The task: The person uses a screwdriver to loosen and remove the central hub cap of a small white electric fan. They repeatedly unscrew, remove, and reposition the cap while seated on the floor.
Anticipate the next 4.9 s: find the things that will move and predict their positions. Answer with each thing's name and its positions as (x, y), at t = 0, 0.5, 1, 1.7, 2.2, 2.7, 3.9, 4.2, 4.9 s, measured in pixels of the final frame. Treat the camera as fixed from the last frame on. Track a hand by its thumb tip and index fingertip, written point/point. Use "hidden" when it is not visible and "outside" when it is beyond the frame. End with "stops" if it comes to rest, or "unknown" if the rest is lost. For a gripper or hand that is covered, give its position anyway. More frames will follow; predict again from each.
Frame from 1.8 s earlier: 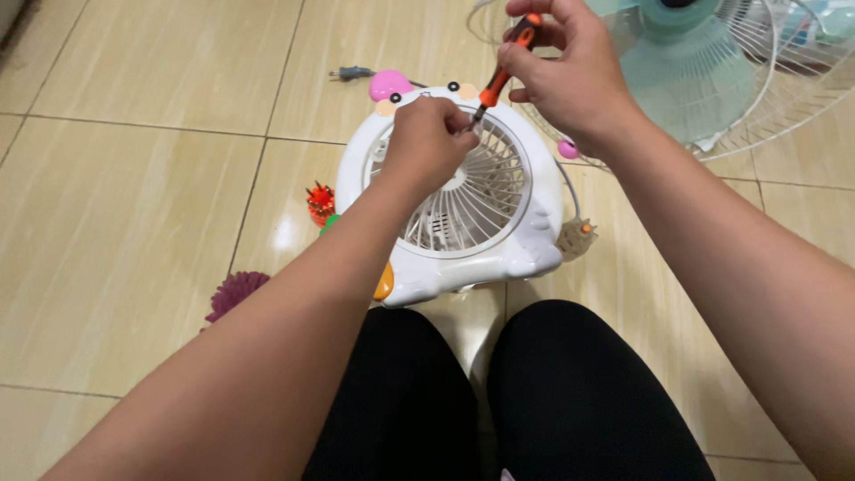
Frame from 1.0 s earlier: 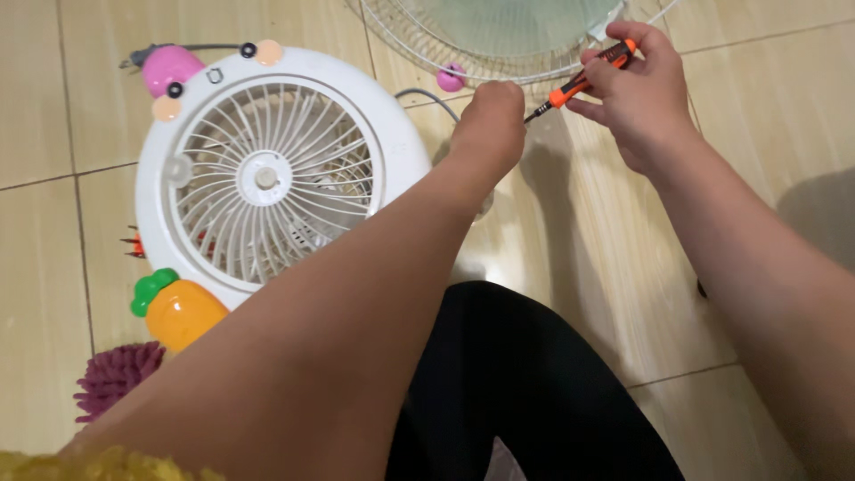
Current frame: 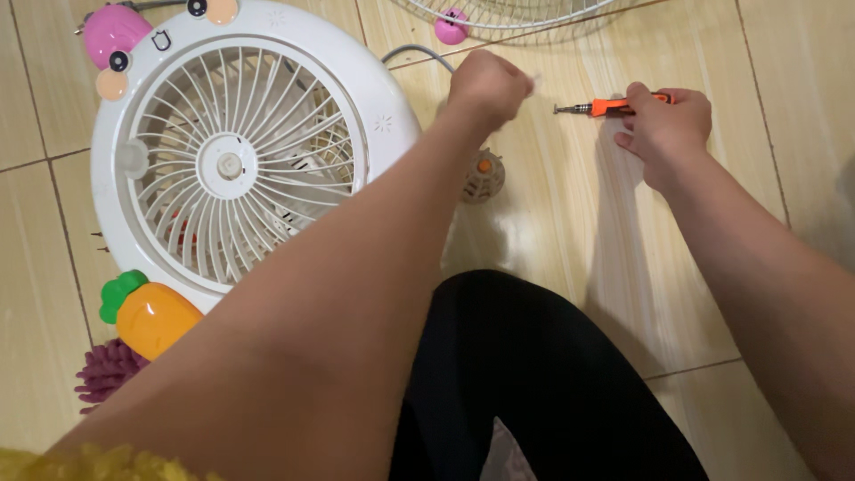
orange and black screwdriver: (615, 106) (598, 131) (563, 185) stops
translucent round hub cap: (131, 156) (131, 156) (149, 162) (245, 165) (243, 169) (262, 171) (242, 171) (231, 178) (227, 186)
small white plastic bushing: hidden hidden hidden hidden hidden (309, 127) (274, 140) (263, 144) (260, 108)
left hand: (531, 86)/(523, 91) (526, 51)/(528, 28) (180, 145)/(151, 120) (282, 147)/(270, 98) (293, 151)/(250, 89) (297, 151)/(250, 75) (289, 157)/(254, 112) (301, 156)/(272, 126) (264, 137)/(231, 93)
right hand: (633, 88)/(648, 97) (561, 49)/(567, 39) (339, 100)/(338, 92) (347, 126)/(343, 116) (303, 140)/(287, 127) (326, 127)/(307, 112) (457, 12)/outside (269, 144)/(249, 114) (263, 112)/(258, 86)

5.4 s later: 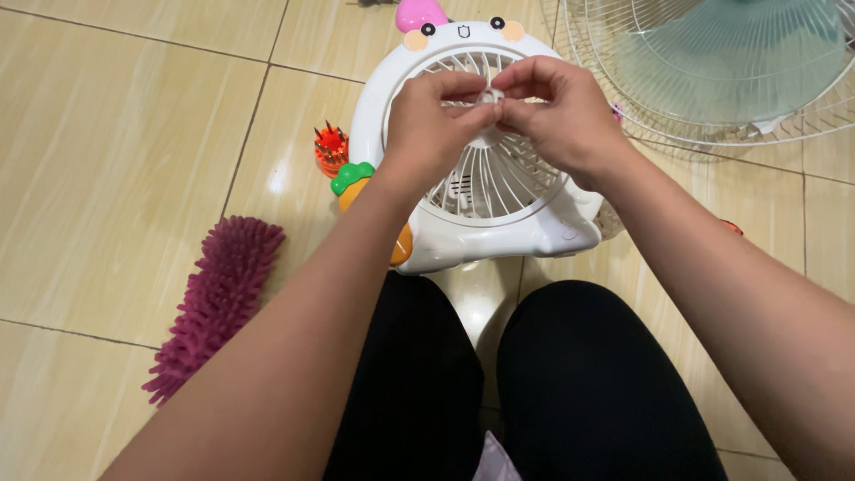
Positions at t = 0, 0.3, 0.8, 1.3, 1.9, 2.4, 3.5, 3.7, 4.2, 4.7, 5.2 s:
translucent round hub cap: (484, 121) (485, 120) (480, 127) (478, 126) (478, 124) (486, 116) (482, 119) (482, 119) (482, 116) (489, 118) (488, 83)
small white plastic bushing: (490, 100) (496, 107) (485, 120) (481, 118) (485, 116) (486, 111) (491, 104) (498, 100) (552, 101) (551, 116) (531, 99)
left hand: (496, 110)/(482, 80) (491, 128)/(487, 98) (489, 137)/(484, 108) (491, 135)/(476, 107) (493, 131)/(474, 111) (496, 126)/(470, 111) (455, 156)/(457, 121) (463, 150)/(463, 115) (484, 123)/(482, 96) (488, 131)/(485, 109) (474, 78)/(486, 97)
right hand: (499, 105)/(495, 89) (514, 113)/(505, 96) (504, 124)/(494, 109) (497, 124)/(487, 109) (504, 124)/(492, 106) (510, 138)/(505, 95) (488, 120)/(490, 95) (503, 105)/(500, 88) (552, 109)/(548, 105) (554, 124)/(550, 105) (544, 99)/(532, 105)

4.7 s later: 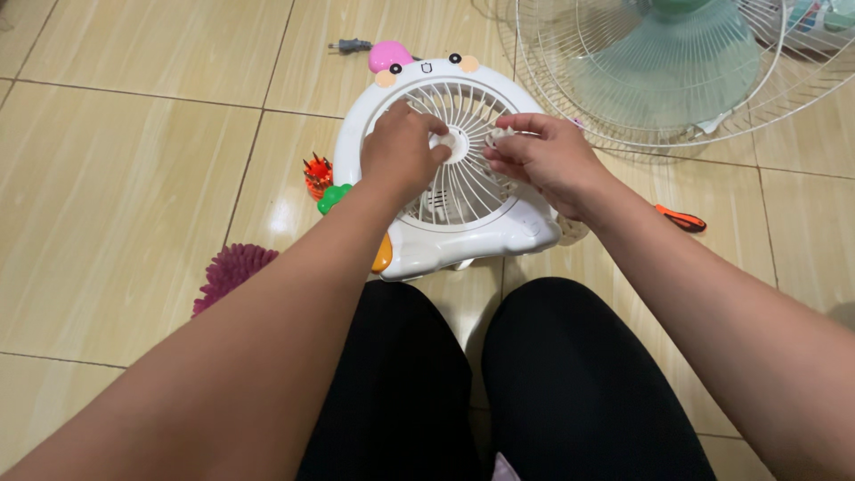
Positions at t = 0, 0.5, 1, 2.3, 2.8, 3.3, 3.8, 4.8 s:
translucent round hub cap: (446, 143) (439, 112) (430, 121) (436, 145) stops
small white plastic bushing: (498, 135) (479, 123) (461, 112) hidden (458, 130) (442, 144) stops
left hand: (446, 154)/(442, 136) (426, 109)/(439, 124) (429, 112)/(429, 126) (438, 151)/(434, 130) (421, 151)/(421, 131) (431, 156)/(430, 138) stops
right hand: (500, 141)/(497, 126) (488, 121)/(481, 128) (466, 110)/(475, 127) (481, 119)/(478, 127) (449, 143)/(451, 123) (445, 148)/(449, 137) (447, 157)/(449, 145) (624, 170)/(624, 163)

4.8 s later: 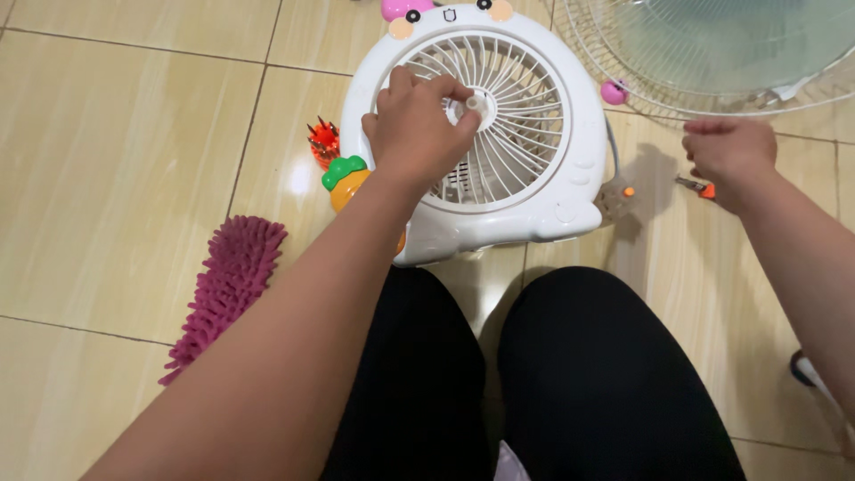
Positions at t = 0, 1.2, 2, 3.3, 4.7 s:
orange and black screwdriver: (712, 192) (714, 88) (483, 112) (452, 86) (464, 59)
left hand: (472, 118)/(463, 103) (476, 120)/(471, 97) (478, 119)/(467, 100) (477, 119)/(470, 102) (457, 106)/(461, 88)
right hand: (684, 143)/(685, 134) (683, 116)/(680, 97) (542, 92)/(532, 93) (531, 84)/(523, 65) (528, 36)/outside

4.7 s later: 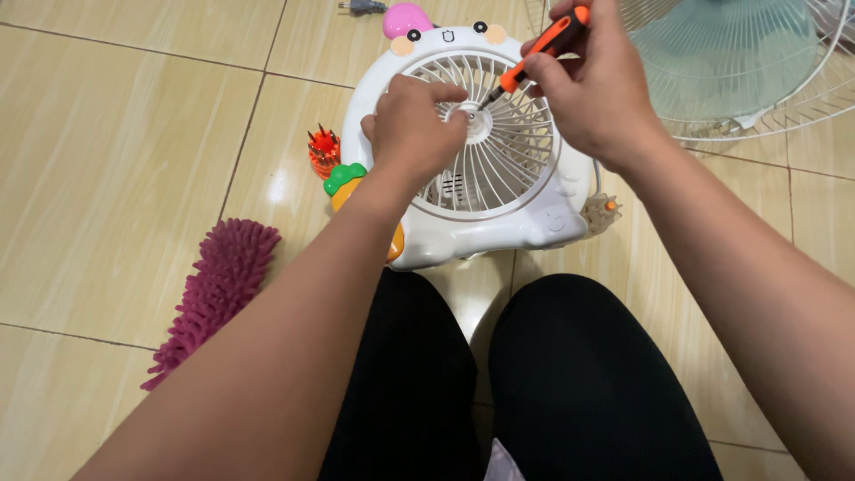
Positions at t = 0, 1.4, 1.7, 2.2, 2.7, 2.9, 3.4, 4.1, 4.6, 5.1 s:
orange and black screwdriver: (530, 63) (512, 69) (514, 68) (514, 65) (501, 66) (496, 63) (498, 62) (477, 64) (495, 66) (485, 58)
left hand: (458, 116)/(462, 100) (474, 134)/(468, 119) (472, 134)/(466, 119) (473, 135)/(467, 116) (475, 132)/(467, 114) (475, 130)/(467, 112) (475, 125)/(466, 110) (470, 115)/(469, 107) (474, 125)/(470, 112) (471, 117)/(468, 108)
right hand: (532, 54)/(556, 13) (515, 69)/(529, 27) (519, 66)/(534, 26) (518, 66)/(534, 23) (503, 73)/(515, 27) (484, 68)/(503, 29) (493, 47)/(483, 14) (479, 81)/(465, 39) (473, 64)/(525, 51) (498, 48)/(486, 26)

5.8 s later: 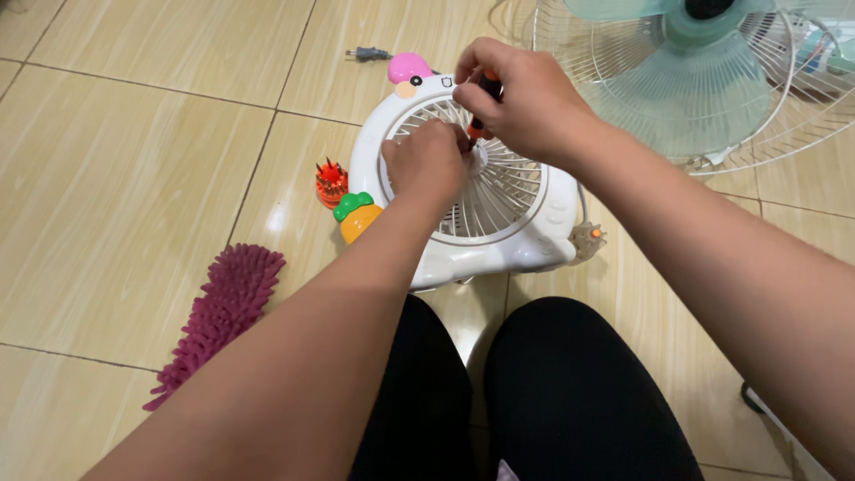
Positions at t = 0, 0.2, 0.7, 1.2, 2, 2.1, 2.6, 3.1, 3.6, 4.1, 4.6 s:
right hand: (458, 95)/(468, 80) (483, 107)/(474, 90) (477, 100)/(502, 80) (454, 95)/(464, 80) (470, 101)/(509, 87) (468, 99)/(482, 82) (507, 103)/(503, 104) (502, 104)/(506, 116) (503, 105)/(505, 114) (506, 101)/(504, 105) (506, 109)/(506, 106)

